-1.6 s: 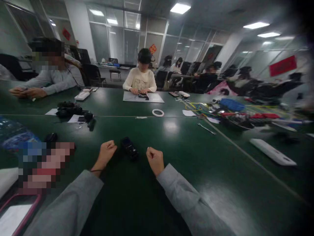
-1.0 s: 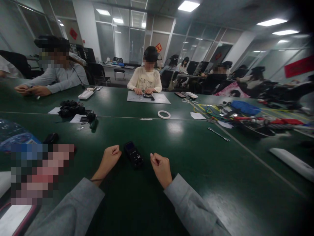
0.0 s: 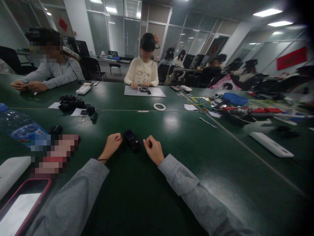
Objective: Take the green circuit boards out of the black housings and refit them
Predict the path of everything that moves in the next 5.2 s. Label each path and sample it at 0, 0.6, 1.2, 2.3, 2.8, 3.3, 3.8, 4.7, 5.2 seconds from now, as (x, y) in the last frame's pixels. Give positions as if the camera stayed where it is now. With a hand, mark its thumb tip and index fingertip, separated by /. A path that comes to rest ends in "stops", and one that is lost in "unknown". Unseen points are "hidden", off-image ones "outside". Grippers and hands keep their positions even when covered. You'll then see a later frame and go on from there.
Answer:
black plastic housing: (132, 140) (130, 142) (150, 129) (143, 133) (143, 133) (143, 133) (144, 132) (146, 134) (261, 172)
right hand: (145, 141)/(148, 146) (130, 149)/(134, 134) (147, 135)/(156, 125) (146, 136)/(146, 131) (145, 137)/(145, 131) (144, 138)/(144, 132) (148, 134)/(149, 131) (146, 136)/(152, 130) (248, 169)/(262, 164)

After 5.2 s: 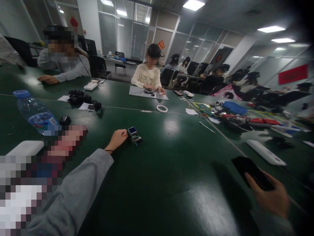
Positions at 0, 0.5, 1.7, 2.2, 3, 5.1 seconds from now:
black plastic housing: (252, 173) hidden (270, 199) stops
green circuit board with display: (134, 136) (134, 136) (150, 131) (144, 133) (145, 133) hidden

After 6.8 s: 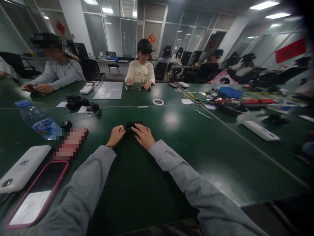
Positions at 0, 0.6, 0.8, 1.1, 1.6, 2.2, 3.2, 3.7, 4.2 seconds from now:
left hand: (124, 131)/(120, 132) (123, 128)/(118, 131) (123, 128)/(118, 131) (125, 127)/(118, 130) (128, 126)/(121, 131) (130, 127)/(125, 133) (128, 124)/(125, 131) (128, 125)/(128, 125) (128, 127)/(130, 128)
right hand: (137, 136)/(132, 129) (140, 128)/(142, 124) (141, 126)/(142, 126) (144, 123)/(143, 124) (141, 125)/(140, 125) (136, 134)/(139, 125) (140, 127)/(140, 124) stops

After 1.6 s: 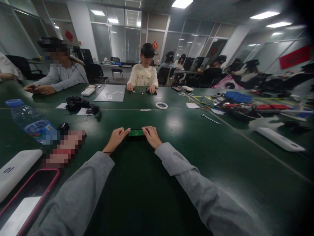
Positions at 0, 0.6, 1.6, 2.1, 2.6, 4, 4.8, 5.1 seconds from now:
left hand: (129, 130)/(121, 135) (131, 131)/(125, 137) (128, 128)/(125, 136) (129, 129)/(129, 129) (129, 131)/(131, 133) (134, 138)/(132, 128) (133, 132)/(132, 128) (133, 133)/(131, 128)
right hand: (144, 129)/(142, 129) (137, 139)/(141, 129) (142, 131)/(142, 128) (143, 133)/(142, 130) (142, 132)/(141, 130) (140, 137)/(142, 127) (143, 134)/(141, 127) (143, 134)/(141, 127)

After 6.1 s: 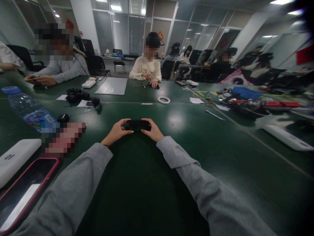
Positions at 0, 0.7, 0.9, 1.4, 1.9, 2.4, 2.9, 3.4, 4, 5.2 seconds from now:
black plastic housing: (137, 125) (138, 125) (138, 125) (139, 126) (138, 128) (135, 129) (136, 128) (137, 128) (137, 127) (132, 134)
left hand: (133, 132)/(131, 120) (135, 130)/(132, 121) (130, 122)/(131, 122) (131, 127)/(131, 120) (129, 124)/(130, 118) (126, 121)/(126, 118) (129, 124)/(129, 120) (131, 127)/(131, 125) (126, 119)/(126, 117) (128, 121)/(129, 120)
right hand: (143, 130)/(142, 120) (142, 128)/(144, 121) (142, 129)/(144, 122) (143, 133)/(144, 126) (145, 122)/(143, 122) (144, 123)/(142, 129) (143, 123)/(142, 129) (144, 123)/(141, 122) (140, 133)/(141, 126) (138, 130)/(140, 127)

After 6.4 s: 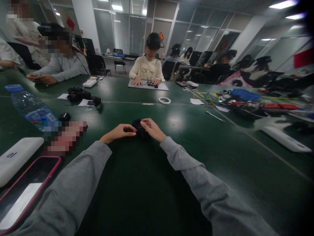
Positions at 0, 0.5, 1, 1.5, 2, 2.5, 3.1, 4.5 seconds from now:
black plastic housing: (140, 128) (139, 127) (187, 87) (157, 120) (157, 120) (154, 121) (155, 121) outside
left hand: (135, 135)/(137, 132) (132, 126)/(132, 124) (125, 120)/(125, 118) stops
right hand: (141, 123)/(142, 121) (138, 135)/(139, 120) (163, 100)/(177, 79) (154, 124)/(155, 115) (153, 124)/(156, 116) (157, 118)/(158, 117) (158, 117)/(159, 117) unknown

